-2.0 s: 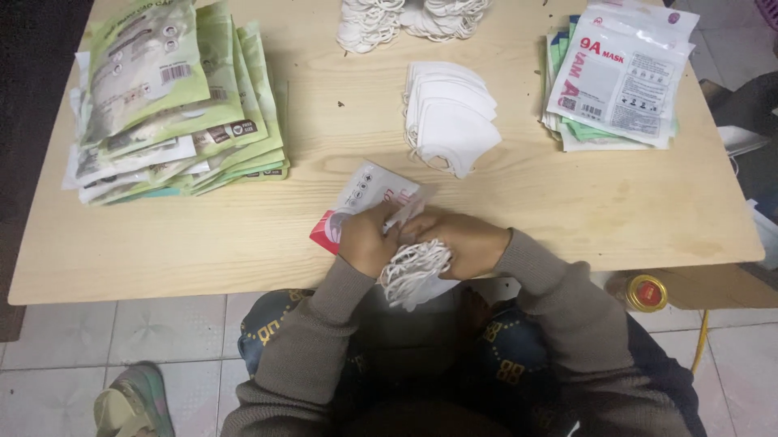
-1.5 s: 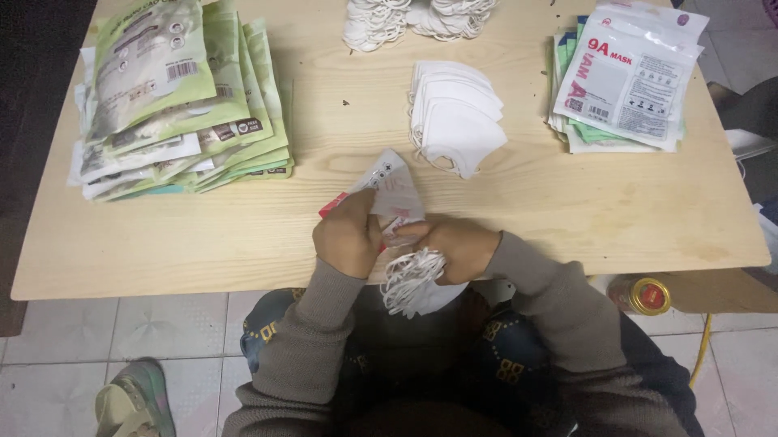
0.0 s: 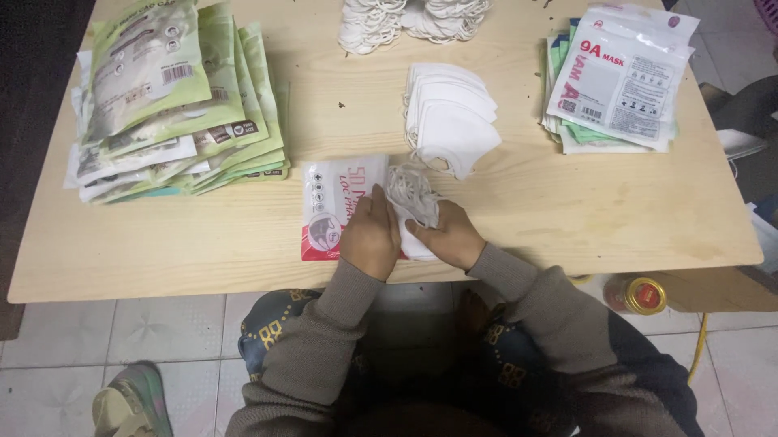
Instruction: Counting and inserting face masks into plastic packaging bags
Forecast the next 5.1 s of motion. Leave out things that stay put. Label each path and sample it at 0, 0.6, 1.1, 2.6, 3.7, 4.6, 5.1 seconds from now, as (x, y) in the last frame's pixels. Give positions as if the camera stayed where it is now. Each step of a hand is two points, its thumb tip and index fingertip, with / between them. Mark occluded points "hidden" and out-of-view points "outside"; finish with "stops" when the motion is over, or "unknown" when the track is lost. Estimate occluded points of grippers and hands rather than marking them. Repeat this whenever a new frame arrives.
red and white mask bag: (344, 206) (351, 199) (369, 203) (401, 211) (131, 49) (146, 63) (146, 63)
left hand: (389, 206)/(378, 184) (393, 210)/(385, 186) (428, 230)/(422, 204) (355, 185)/(357, 186) (301, 189)/(299, 177) (317, 187)/(307, 173) (391, 183)/(387, 166)
right hand: (401, 219)/(409, 206) (416, 229)/(415, 218) (403, 225)/(406, 221) (420, 192)/(417, 177) (147, 38)/(155, 5) (437, 91)/(450, 71) (470, 129)/(484, 96)

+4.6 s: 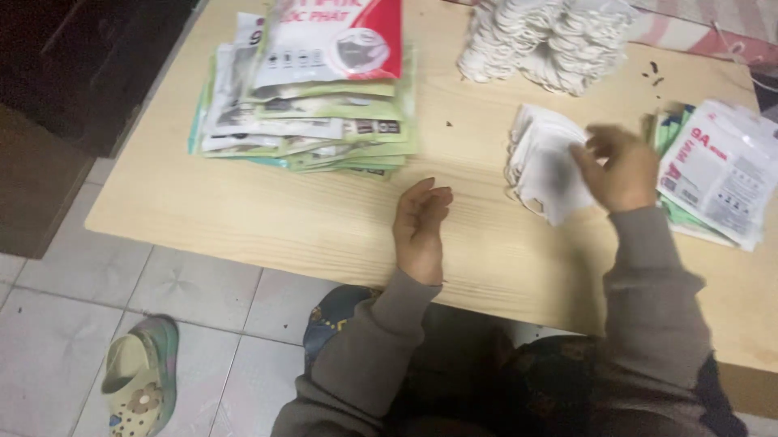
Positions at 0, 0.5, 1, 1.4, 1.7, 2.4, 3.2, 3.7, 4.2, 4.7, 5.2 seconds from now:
stack of white masks: hidden (556, 181) (551, 193) (521, 227) (497, 226) (479, 209) (494, 215) (486, 209) (495, 212) stops
white face mask: hidden hidden hidden hidden (541, 179) (547, 210) hidden hidden hidden hidden hidden
white face mask: hidden hidden hidden hidden hidden hidden (554, 162) (552, 168) (501, 210) hidden hidden
left hand: (438, 201)/(431, 184) (500, 217)/(497, 199) (483, 193)/(479, 182) (511, 201)/(493, 180) (488, 193)/(498, 192) (467, 180)/(474, 177) (482, 185)/(485, 183) (468, 181)/(474, 178) (479, 175)/(486, 170) (477, 186)/(482, 178) (477, 185)/(479, 178)
right hand: (571, 145)/(587, 131) (570, 186)/(594, 160) (587, 184)/(583, 175) (533, 205)/(530, 198) (555, 181)/(562, 164) (564, 187)/(570, 176) (566, 169)/(592, 145) (584, 164)/(589, 162) (520, 198)/(522, 192) (564, 171)/(597, 143) (593, 167)/(596, 161)

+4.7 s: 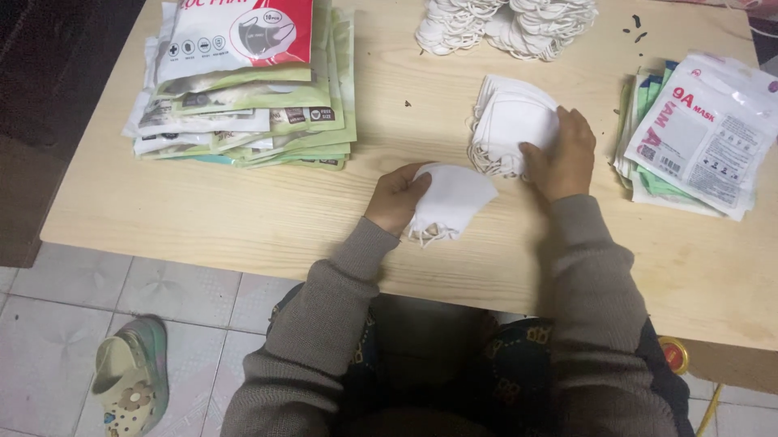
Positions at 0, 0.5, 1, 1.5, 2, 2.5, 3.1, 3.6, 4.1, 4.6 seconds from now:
stack of white masks: (451, 199) (448, 198) (432, 188) (449, 197) (437, 198) (450, 196) stops
white face mask: (517, 134) (521, 144) (502, 170) (458, 191) (468, 178) hidden hidden hidden hidden hidden
white face mask: hidden hidden hidden hidden hidden (511, 127) (521, 123) (456, 188) hidden hidden
left hand: (429, 171)/(436, 162) (428, 171)/(434, 162) (412, 161)/(420, 151) (422, 161)/(431, 155) (421, 159)/(430, 152) (429, 170)/(432, 157) (421, 170)/(423, 156) (424, 164)/(432, 157) (436, 170)/(437, 157) (426, 169)/(428, 155)
right hand: (527, 144)/(561, 109) (559, 136)/(561, 129) (538, 147)/(536, 136) (484, 171)/(484, 161) (507, 160)/(505, 153) (525, 143)/(529, 129) (553, 124)/(562, 119) (482, 179)/(483, 175) (528, 143)/(546, 123) (560, 127)/(569, 125)

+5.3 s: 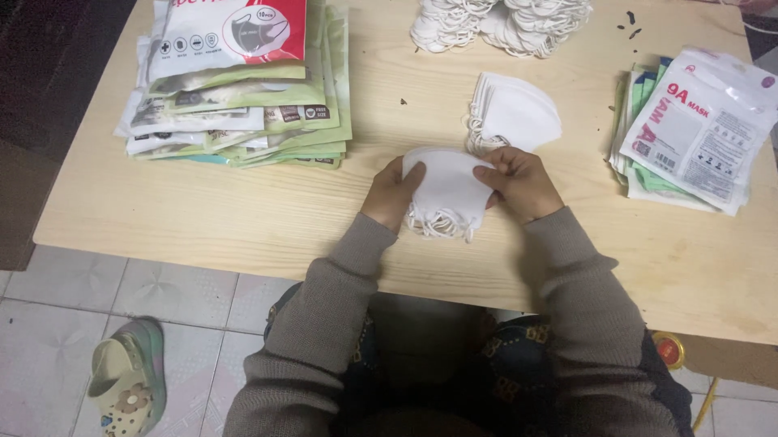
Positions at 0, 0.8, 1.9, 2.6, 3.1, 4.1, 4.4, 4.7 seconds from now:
white face mask: hidden (513, 121) (492, 153) (454, 190) hidden hidden hidden hidden
white face mask: hidden hidden hidden hidden (517, 122) (471, 170) (445, 186) hidden
left hand: (423, 163)/(424, 153) (424, 168)/(423, 156) (428, 170)/(428, 158) (426, 163)/(428, 157) (436, 174)/(435, 159) (419, 163)/(420, 154) (416, 156)/(421, 157) (431, 170)/(427, 162)
right hand: (478, 172)/(482, 166) (522, 149)/(538, 117) (506, 160)/(523, 130) (476, 172)/(478, 169) (530, 136)/(531, 131) (508, 162)/(508, 158) (471, 188)/(471, 182) (506, 149)/(499, 144)

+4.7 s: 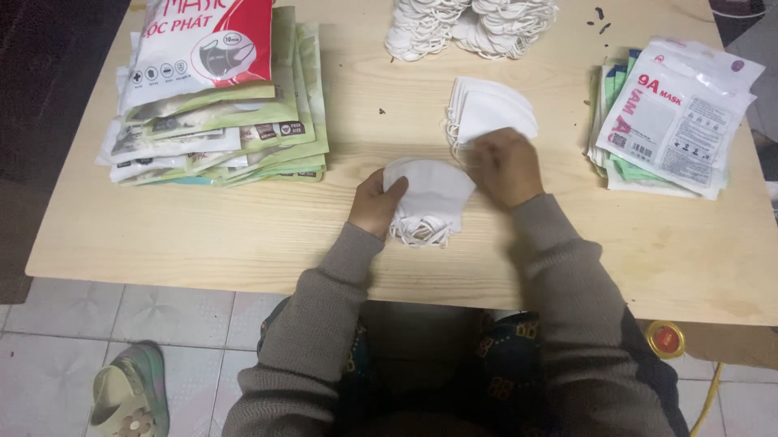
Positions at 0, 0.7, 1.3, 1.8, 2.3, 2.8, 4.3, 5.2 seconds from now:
stack of white masks: (428, 199) (429, 199) (423, 203) (434, 210) (446, 191) (445, 191) (418, 215) (411, 220)
white face mask: (496, 115) (493, 109) (425, 193) hidden hidden hidden hidden hidden
left hand: (409, 175)/(405, 167) (412, 175)/(408, 167) (419, 171)/(412, 167) (419, 188)/(399, 165) (401, 151)/(423, 155) (413, 151)/(422, 155) (382, 158)/(402, 172) (389, 150)/(415, 169)
right hand: (483, 149)/(476, 144) (520, 120)/(520, 115) (448, 200)/(443, 198) (472, 213)/(451, 178) (432, 217)/(446, 164) (432, 216)/(444, 194) (411, 229)/(421, 205) (440, 215)/(423, 202)

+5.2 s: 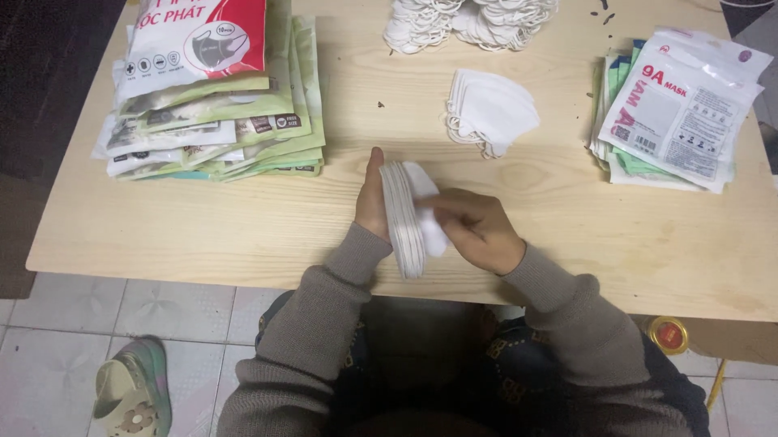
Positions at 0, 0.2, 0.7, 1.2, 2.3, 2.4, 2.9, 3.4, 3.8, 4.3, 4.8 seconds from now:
left hand: (386, 145)/(413, 165) (383, 153)/(399, 169) (382, 152)/(406, 168) (379, 153)/(408, 171) (379, 155)/(405, 170) (380, 156)/(405, 171) (381, 154)/(401, 170) stops
right hand: (437, 211)/(420, 198) (420, 223)/(413, 207) (433, 210)/(418, 199) (438, 212)/(428, 184) (423, 223)/(417, 197) (419, 230)/(417, 200) (427, 219)/(418, 200) (436, 204)/(427, 178) (420, 226)/(418, 197) (426, 218)/(420, 195) (433, 208)/(425, 181)

